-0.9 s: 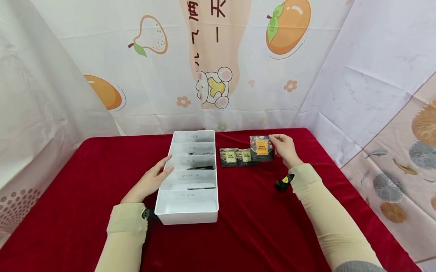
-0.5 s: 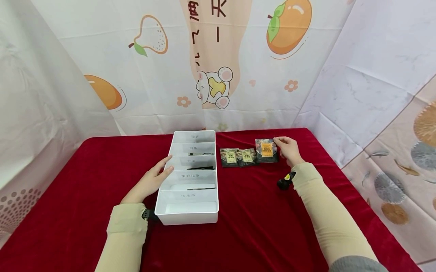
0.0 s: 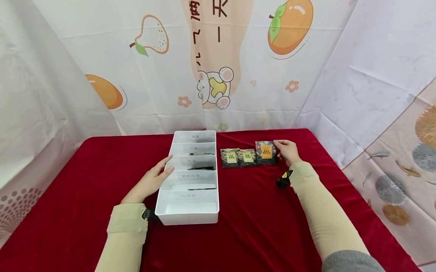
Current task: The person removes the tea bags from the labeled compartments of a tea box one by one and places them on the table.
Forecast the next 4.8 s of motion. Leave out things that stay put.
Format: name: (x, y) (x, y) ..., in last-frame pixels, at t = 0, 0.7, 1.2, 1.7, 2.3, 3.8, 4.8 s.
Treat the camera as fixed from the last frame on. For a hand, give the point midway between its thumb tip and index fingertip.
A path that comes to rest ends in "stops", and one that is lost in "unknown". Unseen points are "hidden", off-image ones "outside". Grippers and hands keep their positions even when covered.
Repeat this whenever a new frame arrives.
right hand: (274, 141) (272, 147) (270, 143) (256, 141) (241, 144) (209, 186) (206, 192)

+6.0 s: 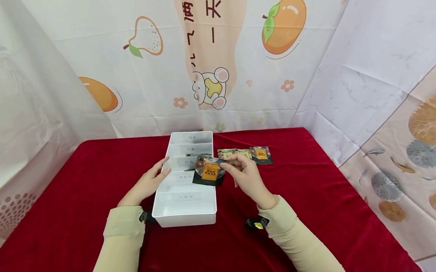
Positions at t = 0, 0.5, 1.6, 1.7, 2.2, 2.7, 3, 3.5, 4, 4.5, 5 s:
orange-label tea bag: (209, 171) (221, 162) (258, 143) (260, 143) (269, 146) (275, 150) stops
right hand: (221, 165) (233, 153) (264, 130) (266, 130) (274, 134) (281, 139) (282, 140) (281, 141) (282, 143) stops

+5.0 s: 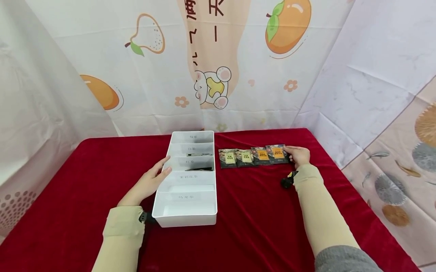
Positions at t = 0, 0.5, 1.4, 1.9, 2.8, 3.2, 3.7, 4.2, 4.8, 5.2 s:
right hand: (284, 147) (286, 147) (292, 146) (286, 140) (239, 148) (221, 158) (206, 169) (203, 173) (206, 170) (213, 161)

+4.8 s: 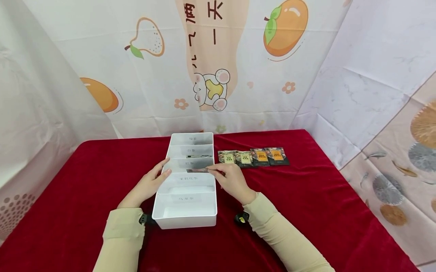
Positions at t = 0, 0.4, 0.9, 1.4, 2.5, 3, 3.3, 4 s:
pink-label tea bag: (198, 170) (201, 164) (213, 158) (231, 154) (233, 177) (233, 177) (233, 178) (240, 171)
right hand: (205, 171) (213, 162) (227, 151) (242, 144) (237, 163) (237, 166) (237, 166) (236, 160)

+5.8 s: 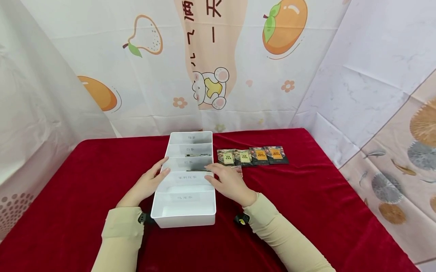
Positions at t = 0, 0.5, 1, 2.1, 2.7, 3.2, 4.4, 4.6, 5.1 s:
pink-label tea bag: (197, 170) (198, 171) (198, 171) (201, 165) (213, 164) (233, 164) (253, 162) (254, 166) (251, 173)
right hand: (202, 174) (203, 176) (203, 174) (208, 164) (222, 154) (239, 149) (256, 149) (256, 154) (253, 161)

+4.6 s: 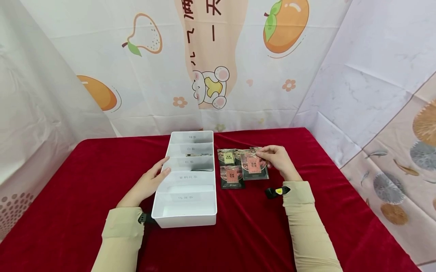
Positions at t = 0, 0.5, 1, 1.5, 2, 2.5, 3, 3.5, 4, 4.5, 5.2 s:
pink-label tea bag: (254, 166) (252, 173) stops
right hand: (256, 154) (253, 161) (252, 163) (253, 162) (255, 155) (253, 149) (244, 147) (221, 158) (209, 165) (202, 174) (204, 174)

